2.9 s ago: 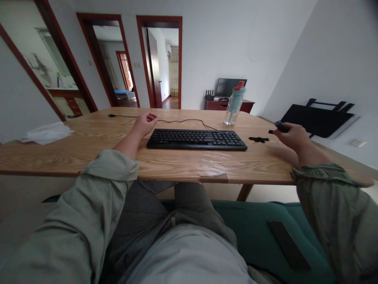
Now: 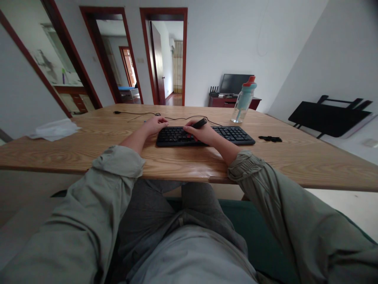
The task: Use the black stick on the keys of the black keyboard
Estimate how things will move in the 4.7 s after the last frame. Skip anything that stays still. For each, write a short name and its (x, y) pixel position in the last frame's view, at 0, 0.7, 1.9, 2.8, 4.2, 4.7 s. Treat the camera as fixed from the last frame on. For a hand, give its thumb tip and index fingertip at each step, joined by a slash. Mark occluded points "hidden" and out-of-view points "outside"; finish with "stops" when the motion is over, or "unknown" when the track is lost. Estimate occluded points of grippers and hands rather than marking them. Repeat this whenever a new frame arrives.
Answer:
black stick tool: (198, 125) (196, 125) (192, 139) (191, 137) (190, 122) (190, 123)
left hand: (168, 124)/(168, 125) (169, 126)/(169, 127) (175, 130)/(175, 128) (173, 133)/(173, 130) (176, 141)/(177, 136) (175, 142)/(178, 140)
right hand: (182, 129)/(184, 131) (181, 132)/(183, 132) (184, 143)/(182, 140) (183, 144)/(179, 141) (183, 132)/(183, 125) (185, 133)/(183, 127)

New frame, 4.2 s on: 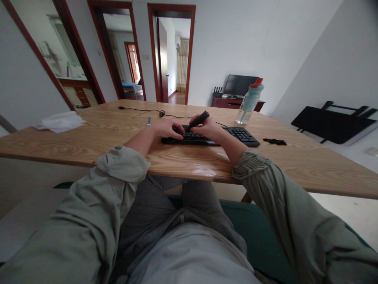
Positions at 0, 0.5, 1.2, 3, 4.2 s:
black stick tool: (198, 121) (198, 121) (199, 120) (193, 120) (187, 117)
left hand: (182, 139)/(183, 135) (181, 140)/(184, 138) (176, 129)/(180, 129) unknown
right hand: (191, 130)/(191, 124) (193, 131)/(190, 125) (183, 130)/(187, 130) (182, 132)/(183, 133) (179, 134)/(180, 134)

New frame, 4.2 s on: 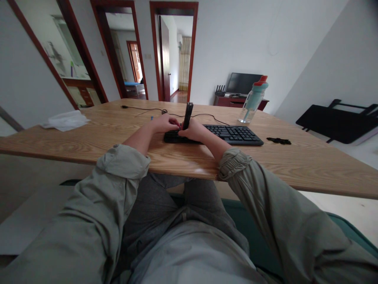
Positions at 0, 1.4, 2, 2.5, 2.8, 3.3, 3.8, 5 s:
black stick tool: (187, 117) (184, 116) (192, 117) (192, 118) (192, 117) (187, 111) (181, 110) (193, 107)
left hand: (178, 129)/(179, 130) (177, 127)/(180, 128) (180, 132)/(181, 130) (182, 138)/(181, 137) (182, 139)/(182, 137) (182, 140)/(183, 137) (184, 141)/(188, 131) unknown
right hand: (180, 134)/(180, 134) (178, 134)/(176, 131) (180, 132)/(180, 131) (180, 134)/(183, 133) (183, 111)/(186, 115) (176, 102)/(181, 113) (171, 105)/(175, 114) (179, 98)/(186, 110)

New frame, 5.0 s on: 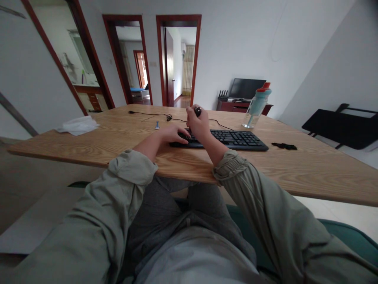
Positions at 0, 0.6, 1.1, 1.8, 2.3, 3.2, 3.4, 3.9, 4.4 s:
black stick tool: (197, 114) (201, 119) (192, 154) (296, 140) (286, 147) (282, 146) (281, 145) (281, 144) (268, 147)
right hand: (184, 105)/(190, 116) (192, 118)/(196, 120) (189, 158)/(184, 156) (287, 141)/(285, 141) (281, 150)/(278, 149) (277, 148)/(274, 146) (277, 148)/(275, 147) (277, 148)/(275, 144) (263, 148)/(261, 145)

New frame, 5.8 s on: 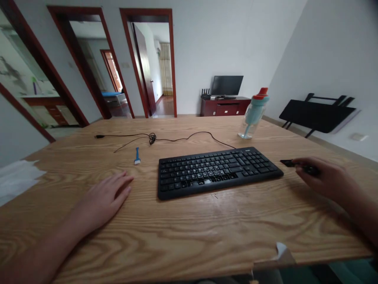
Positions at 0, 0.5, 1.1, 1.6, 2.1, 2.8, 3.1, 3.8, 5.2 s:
black stick tool: (306, 168) (292, 185) (299, 174) (299, 170) (344, 209) (355, 271) (360, 264) (241, 198) (209, 173)
left hand: (128, 187)/(132, 180) (117, 198)/(122, 194) (98, 271)/(129, 224) (101, 273)/(129, 223) (93, 271)/(129, 225) (93, 270)/(133, 230) (104, 277)/(134, 231) (177, 205)/(180, 162) (176, 169)/(175, 162)
right hand: (294, 168)/(291, 162) (283, 186)/(274, 180) (289, 175)/(285, 172) (293, 173)/(291, 171) (318, 206)/(302, 189) (362, 257)/(316, 234) (344, 253)/(314, 236) (225, 176)/(233, 199) (200, 177)/(199, 177)

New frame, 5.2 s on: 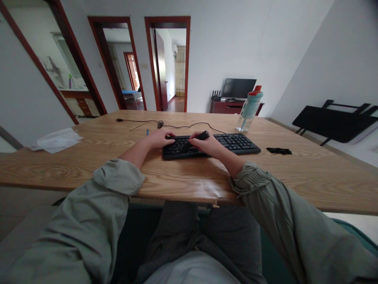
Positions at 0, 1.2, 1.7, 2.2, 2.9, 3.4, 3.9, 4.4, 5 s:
black stick tool: (197, 140) (186, 128) (191, 130) (193, 132) (195, 147) (194, 135) (188, 132) (179, 133) (179, 133)
left hand: (175, 142)/(176, 139) (176, 142)/(179, 139) (176, 151)/(174, 151) (176, 152)/(176, 153) (177, 157)/(174, 155) (181, 155)/(180, 148) (174, 151)/(175, 148) (172, 146)/(173, 147) (175, 138)/(176, 137)
right hand: (189, 141)/(189, 143) (178, 131)/(182, 132) (183, 134)/(186, 133) (183, 137)/(187, 137) (185, 154)/(186, 151) (186, 143)/(185, 138) (179, 143)/(181, 139) (172, 150)/(174, 149) (174, 148)/(173, 147)

